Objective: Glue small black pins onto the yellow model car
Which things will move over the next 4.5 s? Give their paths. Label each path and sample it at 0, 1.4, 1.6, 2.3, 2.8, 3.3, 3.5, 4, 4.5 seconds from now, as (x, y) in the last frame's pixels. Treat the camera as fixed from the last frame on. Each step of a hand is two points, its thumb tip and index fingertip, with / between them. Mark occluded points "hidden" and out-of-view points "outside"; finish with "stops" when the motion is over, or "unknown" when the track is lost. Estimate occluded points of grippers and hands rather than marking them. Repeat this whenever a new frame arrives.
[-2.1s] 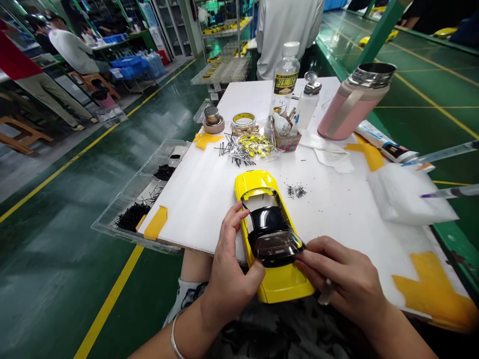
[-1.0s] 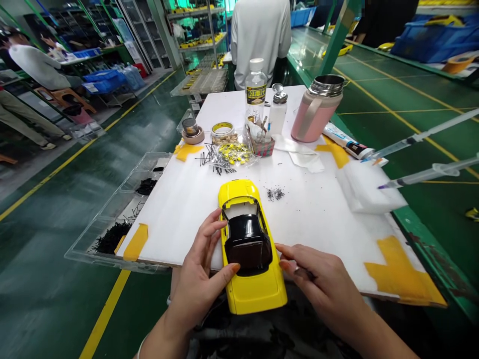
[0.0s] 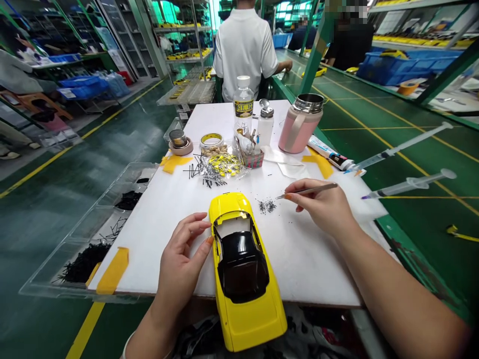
metal tweezers: (308, 191) (306, 217) (297, 233) (296, 241) (286, 241) (311, 240) (307, 244) stops
right hand: (284, 192)/(286, 193) (279, 224)/(276, 226) (277, 237)/(272, 245) (275, 245)/(272, 254) (274, 246)/(267, 256) (284, 243)/(279, 248) (282, 245)/(276, 251) stops

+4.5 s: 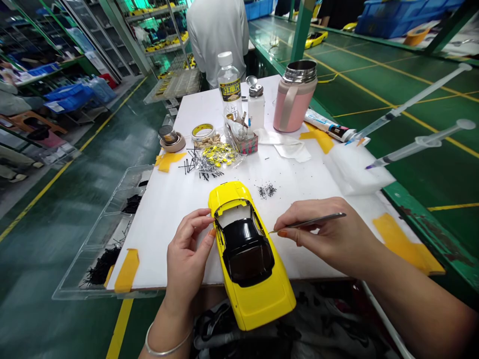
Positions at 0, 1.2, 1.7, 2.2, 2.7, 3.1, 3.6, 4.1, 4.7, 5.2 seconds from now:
yellow model car with black roof: (249, 253) (249, 253) (249, 254) (249, 254) (249, 253) (249, 253) (249, 253) (249, 254) (241, 238) (244, 253)
metal tweezers: (308, 223) (310, 224) (310, 224) (311, 224) (310, 224) (309, 224) (310, 223) (320, 218) (270, 219) (254, 224)
right hand: (282, 227)/(276, 234) (283, 228)/(277, 235) (282, 227)/(277, 234) (283, 228)/(277, 235) (282, 227)/(276, 235) (282, 228)/(276, 235) (283, 227)/(276, 235) (285, 220)/(280, 225) (255, 238)/(259, 239) (256, 230)/(263, 239)

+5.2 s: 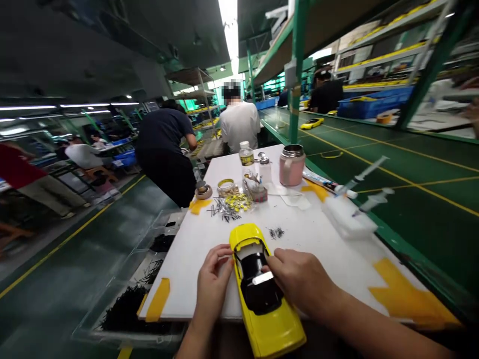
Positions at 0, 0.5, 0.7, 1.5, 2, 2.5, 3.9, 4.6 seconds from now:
yellow model car with black roof: (260, 286) (263, 288) (263, 288) (268, 298) (268, 290) (268, 290) (267, 284) (268, 291)
metal tweezers: (268, 259) (279, 294) (285, 301) (295, 312) (318, 277) (317, 278) (285, 254) (277, 254)
left hand: (234, 258)/(234, 255) (236, 258)/(235, 256) (236, 258)/(235, 255) (289, 254)/(291, 263) (297, 226)/(297, 233) (295, 227)/(296, 235) (242, 214)/(240, 215) (223, 215)/(221, 215)
right hand: (270, 265)/(276, 274) (276, 273)/(265, 255) (286, 277)/(267, 257) (295, 284)/(273, 272) (305, 252)/(297, 248) (306, 256)/(295, 253) (277, 274)/(278, 271) (263, 275)/(276, 278)

